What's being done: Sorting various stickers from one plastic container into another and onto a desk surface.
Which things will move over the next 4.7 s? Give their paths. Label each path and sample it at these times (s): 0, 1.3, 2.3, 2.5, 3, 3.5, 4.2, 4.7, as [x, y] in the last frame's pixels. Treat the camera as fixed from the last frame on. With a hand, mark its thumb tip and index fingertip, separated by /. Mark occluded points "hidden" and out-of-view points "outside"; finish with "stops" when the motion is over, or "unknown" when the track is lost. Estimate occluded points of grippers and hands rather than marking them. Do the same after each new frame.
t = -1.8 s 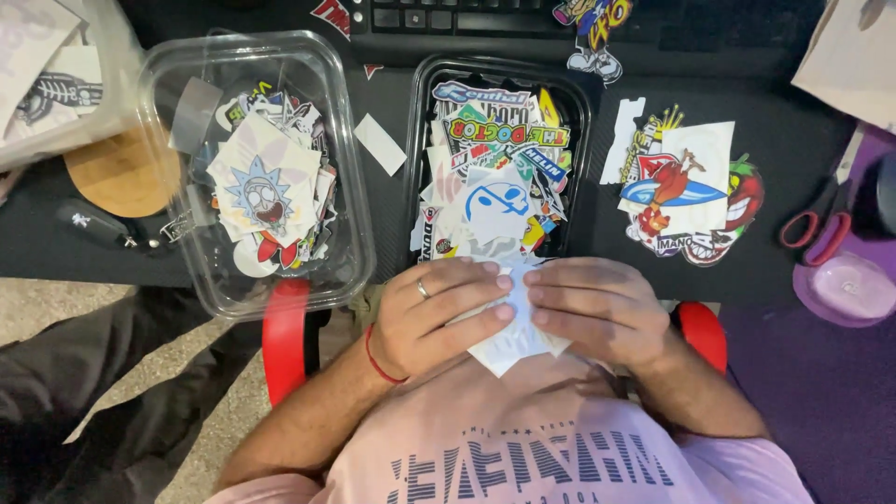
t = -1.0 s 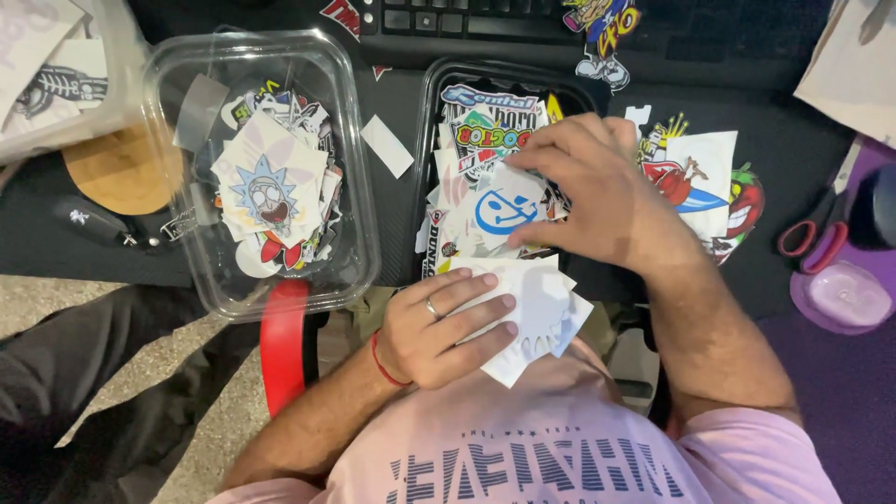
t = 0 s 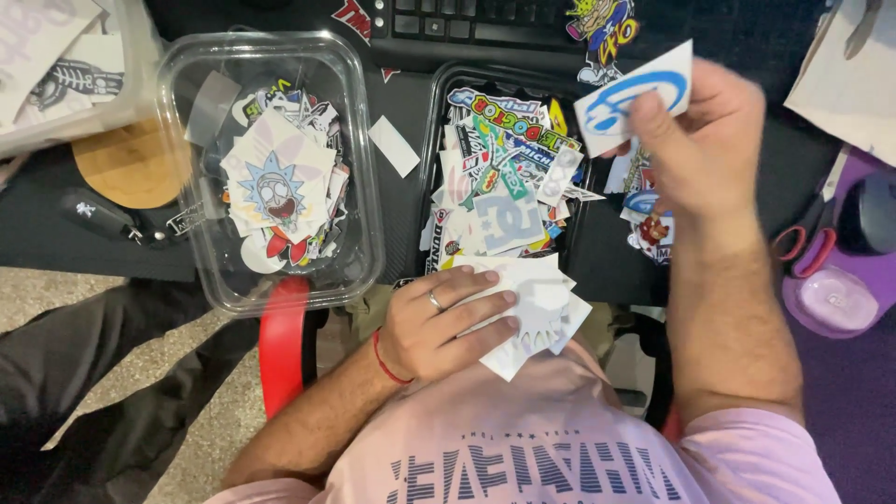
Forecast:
blue smiley face sticker: [634, 98] [705, 28] stops
bunch of mostly white stickers: [524, 311] [437, 163] [349, 152] [361, 157] [276, 175] [299, 196] stops
crowned 46 cartoon sticker: hidden [419, 210] [351, 210] [358, 220] [249, 219] [263, 240] [268, 236] [246, 264]
small sticker bunch with red Vans logo: hidden hidden [476, 217] [473, 223] [491, 220] [462, 237] [253, 194] [253, 194]
left hand: [497, 328]/[512, 322] [446, 197]/[413, 168] [326, 190]/[309, 169] [348, 192]/[321, 171] [269, 198]/[157, 170] [464, 254]/[453, 225] [293, 263]/[270, 233] [217, 285]/[214, 239]
right hand: [633, 103]/[620, 102] [556, 160]/[542, 144] [472, 217]/[470, 178] [471, 223]/[470, 177] [508, 232]/[503, 172] [472, 241]/[464, 206] [599, 288]/[604, 269] [601, 343]/[617, 305]

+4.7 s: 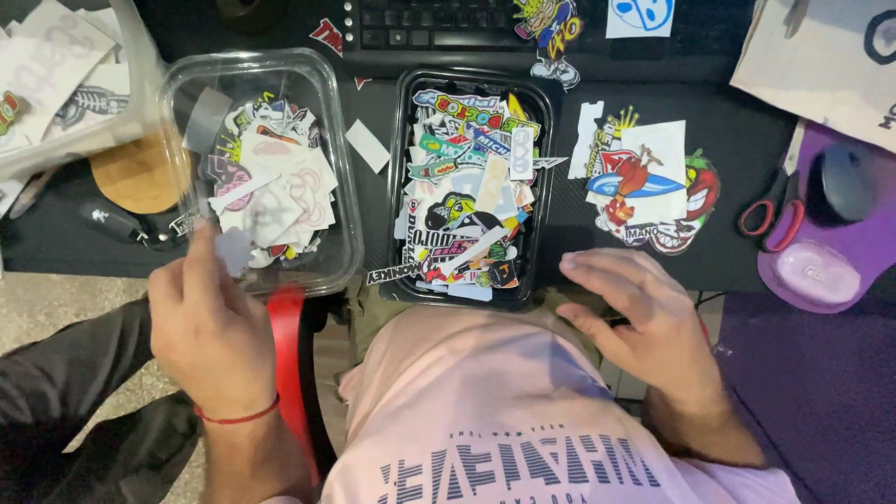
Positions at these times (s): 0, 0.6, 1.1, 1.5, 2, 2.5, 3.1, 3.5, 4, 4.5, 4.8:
bunch of mostly white stickers: [284, 193] [284, 193] [281, 195] [272, 171] [272, 171] [272, 171] [272, 171] hidden hidden hidden hidden
crowned 46 cartoon sticker: [232, 249] [210, 226] [169, 250] [386, 253] [647, 189] [628, 172] stops
black Monkey lettering sticker: [393, 273] [393, 273] [393, 273] [383, 269] [372, 264] [250, 238] stops
small sticker bunch with black and pink lettering: [455, 234] [455, 234] [455, 234] [455, 234] [455, 234] [463, 234] [439, 217] [248, 186] stops
left hand: [207, 269]/[202, 224] [172, 244]/[180, 225] [114, 270]/[106, 245] [382, 290]/[369, 287] [341, 274]/[344, 254] [474, 286]/[442, 201] [440, 228]/[437, 213] [273, 199]/[153, 163] [426, 239]/[414, 202] [406, 204]/[401, 181] [476, 215]/[436, 155]
right hand: [562, 309]/[569, 267] [436, 299]/[427, 254] [329, 206]/[298, 208] [376, 254]/[344, 188] [655, 178]/[678, 149] [528, 261]/[546, 232] [503, 284]/[502, 283] [479, 247]/[482, 215] [464, 234]/[470, 215] [500, 280]/[496, 257] [496, 259]/[514, 217]

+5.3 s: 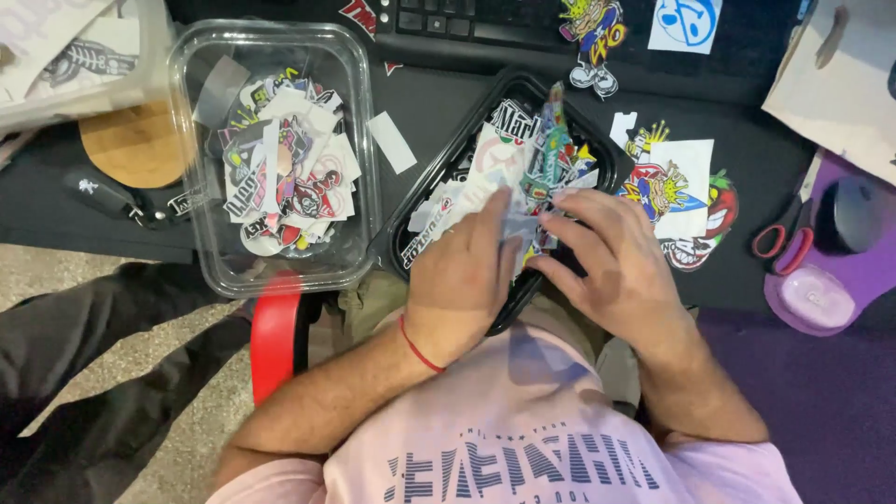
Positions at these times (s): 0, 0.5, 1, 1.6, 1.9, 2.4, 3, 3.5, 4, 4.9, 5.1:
green grinning pepper sticker: hidden hidden hidden hidden hidden [532, 175] [529, 195] [544, 162] [530, 158] [730, 184] [691, 192]
colorful The Doctor sticker: [557, 119] [578, 104] [564, 119] stops
left hand: [514, 240]/[502, 194] [528, 313]/[484, 256] [525, 291]/[464, 198] [507, 252]/[524, 228] [521, 286]/[538, 262] [526, 262]/[483, 240] [503, 176]/[513, 181] [517, 156]/[528, 157] [482, 155]/[519, 124] [522, 257]/[486, 193] [515, 253]/[498, 182]
right hand: [532, 258]/[540, 214] [537, 244]/[552, 224] [574, 241]/[563, 227] [539, 252]/[533, 209] [541, 253]/[533, 238] [543, 247]/[543, 247] [541, 252]/[538, 249] [548, 250]/[543, 251] [544, 242]/[539, 243] [752, 182]/[795, 156] [645, 240]/[661, 220]

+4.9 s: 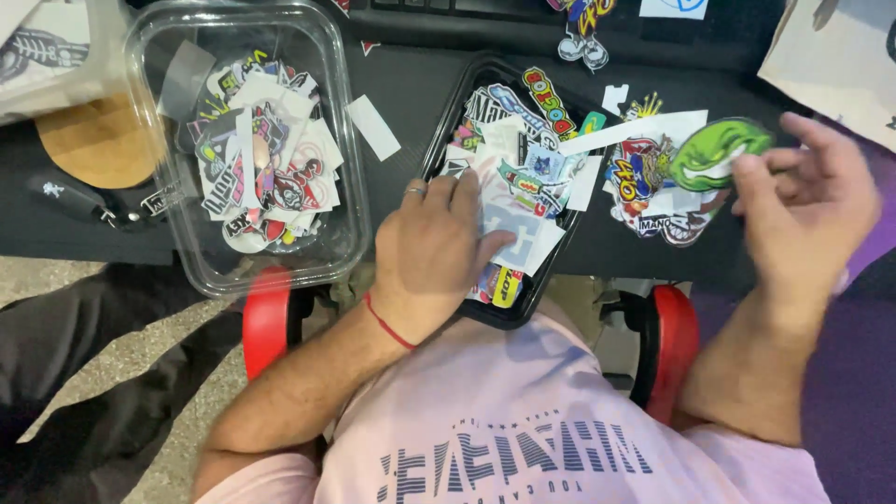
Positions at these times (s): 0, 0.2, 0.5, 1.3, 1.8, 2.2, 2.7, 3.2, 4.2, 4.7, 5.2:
green grinning pepper sticker: [720, 154] [685, 167] stops
sticker bunch with DC, Gas Monkey and Renthal logos: [515, 196] [516, 191] [517, 199] [480, 142] [393, 119] [198, 137] [244, 157] stops
yellow Dunlop sticker: [505, 288] [505, 288] [505, 288] [525, 216] [549, 182] [523, 195] [523, 195] [502, 170] [503, 210] [504, 241] [462, 186]
teal Motorex sticker: [591, 126] [591, 126] [591, 126] [591, 126] [591, 126] [591, 126] [591, 126] [591, 126] [547, 143] [534, 148] [490, 153]
left hand: [510, 242]/[470, 179] [504, 238]/[482, 166] [508, 219]/[498, 194] [484, 165]/[470, 131] [396, 147]/[379, 116] [209, 170]/[176, 141] [295, 175]/[231, 146] [524, 244]/[522, 218] [492, 209]/[506, 146] [479, 315]/[490, 296] [501, 222]/[492, 207]
right hand: [742, 152]/[785, 122] [634, 218]/[651, 196] [551, 251]/[557, 232] [520, 225]/[543, 187] [545, 219]/[544, 201] [548, 233]/[547, 209] [552, 263]/[567, 227] [543, 252]/[543, 225] [577, 128]/[582, 124] [565, 156]/[566, 132] [574, 209]/[576, 192]

